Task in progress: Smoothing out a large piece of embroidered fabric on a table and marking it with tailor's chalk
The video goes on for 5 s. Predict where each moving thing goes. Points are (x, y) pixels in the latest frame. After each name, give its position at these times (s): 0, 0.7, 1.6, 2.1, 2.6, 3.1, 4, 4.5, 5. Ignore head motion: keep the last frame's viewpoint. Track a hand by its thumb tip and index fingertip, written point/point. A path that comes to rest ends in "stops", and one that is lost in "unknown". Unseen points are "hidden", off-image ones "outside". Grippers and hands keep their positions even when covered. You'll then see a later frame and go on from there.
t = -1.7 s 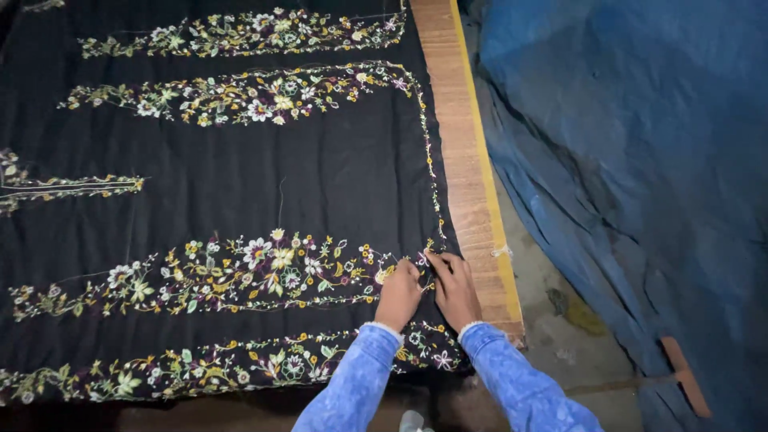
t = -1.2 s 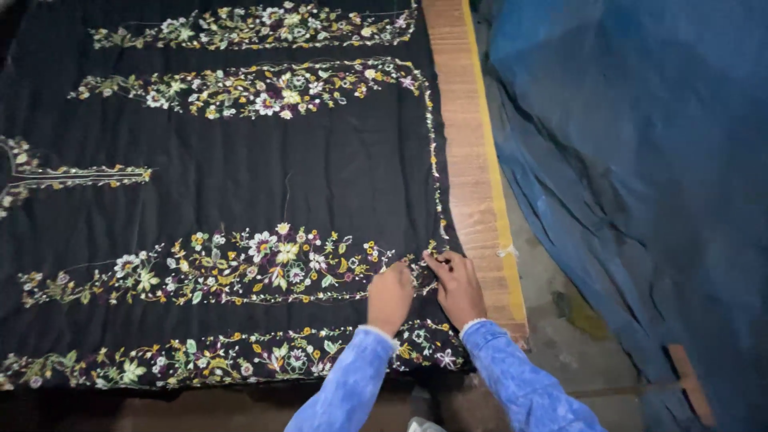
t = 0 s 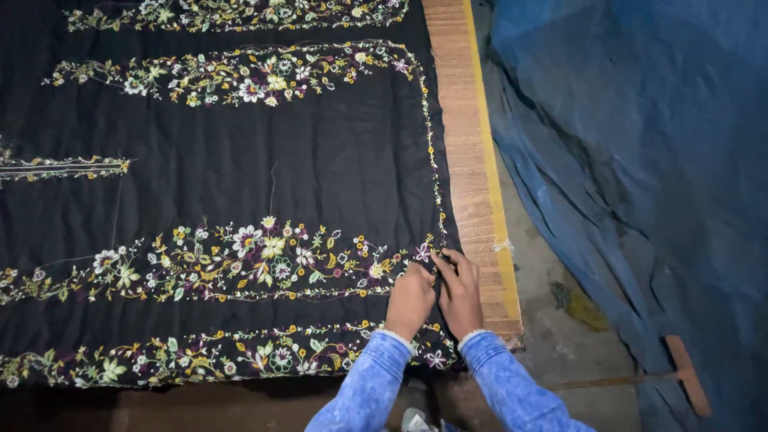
left hand: (432, 278)/(425, 279) (431, 293)/(429, 302) (413, 302)/(411, 288) (419, 293)/(415, 293) (414, 295)/(413, 298) (423, 294)/(411, 294) (360, 300)/(345, 305) (324, 290)/(326, 304) (413, 295)/(411, 291)
right hand: (443, 280)/(432, 256) (436, 281)/(428, 252) (486, 261)/(482, 251) (524, 245)/(527, 246) (460, 264)/(450, 248) (421, 269)/(414, 249) (419, 270)/(424, 246) (424, 271)/(422, 247) (435, 272)/(426, 249)

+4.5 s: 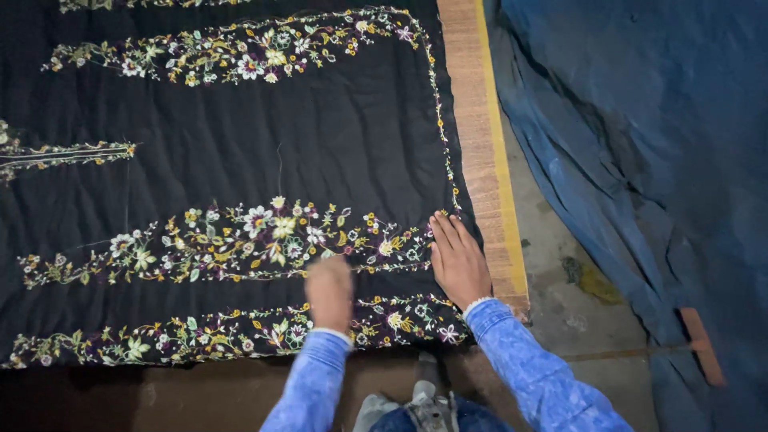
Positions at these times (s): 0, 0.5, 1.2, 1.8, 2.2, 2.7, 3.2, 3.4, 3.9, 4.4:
left hand: (333, 264)/(336, 278) (423, 267)/(420, 262) (419, 264)/(421, 263) (422, 268)/(421, 264) (430, 265)/(427, 264) (434, 273)/(430, 263) (415, 274)/(410, 257) (406, 273)/(403, 267) (417, 265)/(415, 272) (353, 255)/(357, 263)

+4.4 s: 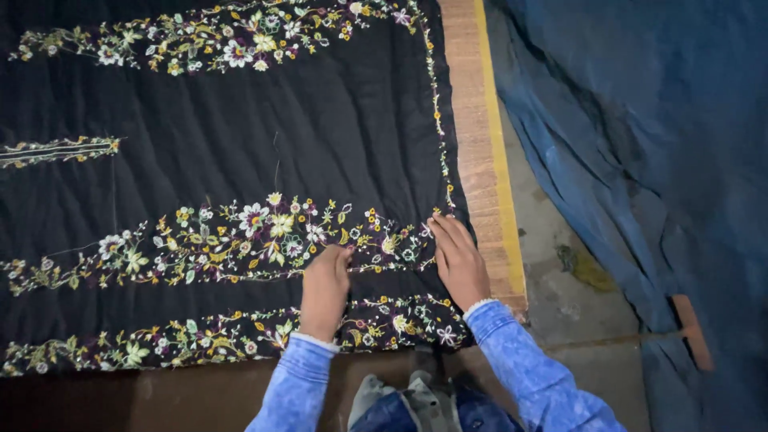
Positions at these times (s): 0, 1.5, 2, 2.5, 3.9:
left hand: (349, 254)/(353, 262) (354, 268)/(359, 267) (368, 271)/(368, 267) (391, 234)/(389, 231) (380, 222)/(383, 213)

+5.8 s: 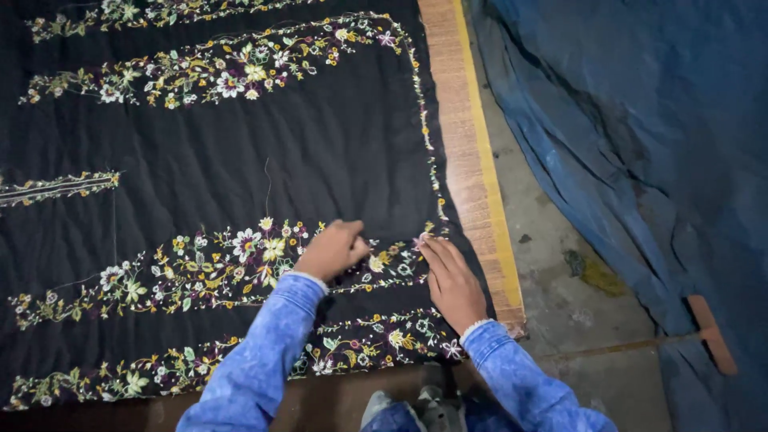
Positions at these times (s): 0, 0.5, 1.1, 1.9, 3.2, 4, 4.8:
left hand: (360, 242)/(356, 243) (385, 223)/(380, 227) (588, 206)/(601, 187) (377, 267)/(374, 242) (395, 271)/(396, 267) (405, 271)/(392, 279) (379, 274)/(366, 277)
right hand: (431, 265)/(416, 243) (431, 268)/(416, 244) (437, 283)/(441, 280) (440, 267)/(431, 243) (412, 266)/(411, 241) (407, 267)/(406, 240) (415, 271)/(417, 242)

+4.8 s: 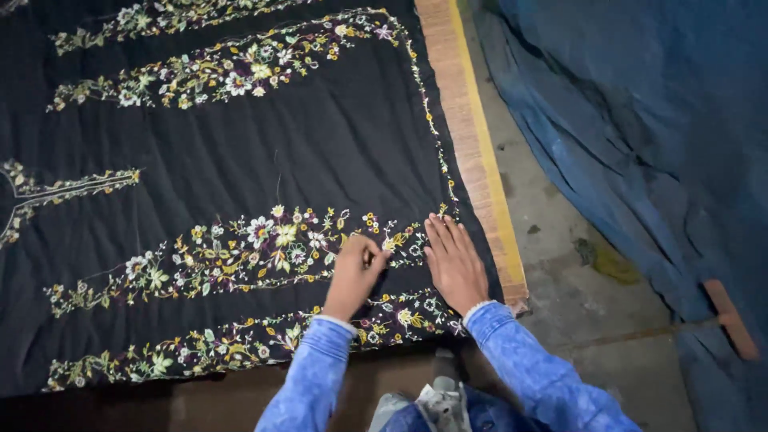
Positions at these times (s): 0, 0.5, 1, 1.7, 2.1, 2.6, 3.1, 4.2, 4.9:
left hand: (390, 253)/(377, 256) (371, 251)/(370, 245) (373, 273)/(376, 273) (388, 273)/(383, 271) (398, 267)/(388, 277) (338, 271)/(336, 282) (384, 269)/(384, 264) (372, 278)/(369, 283) (360, 272)/(362, 269)
right hand: (424, 248)/(425, 220) (426, 247)/(426, 220) (404, 245)/(398, 224) (404, 245)/(398, 224) (400, 247)/(394, 223) (402, 250)/(398, 221) (404, 250)/(400, 221) (411, 244)/(409, 216) (409, 246)/(408, 220)

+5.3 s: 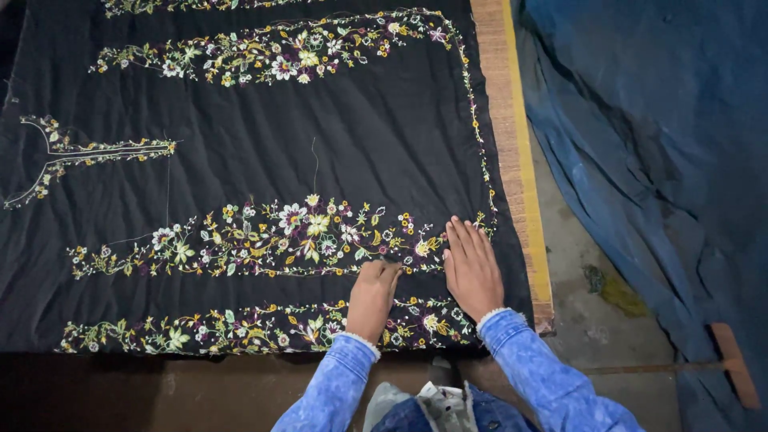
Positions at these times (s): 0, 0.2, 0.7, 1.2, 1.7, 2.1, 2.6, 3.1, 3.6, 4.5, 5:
left hand: (400, 271)/(400, 267) (401, 276)/(398, 275) (405, 279)/(402, 283) (367, 264)/(368, 262) (410, 283)/(413, 284) (398, 270)/(408, 278) (395, 275)/(399, 269) (402, 277)/(403, 273) (384, 269)/(384, 272) (399, 270)/(398, 270) (381, 290)/(385, 274)

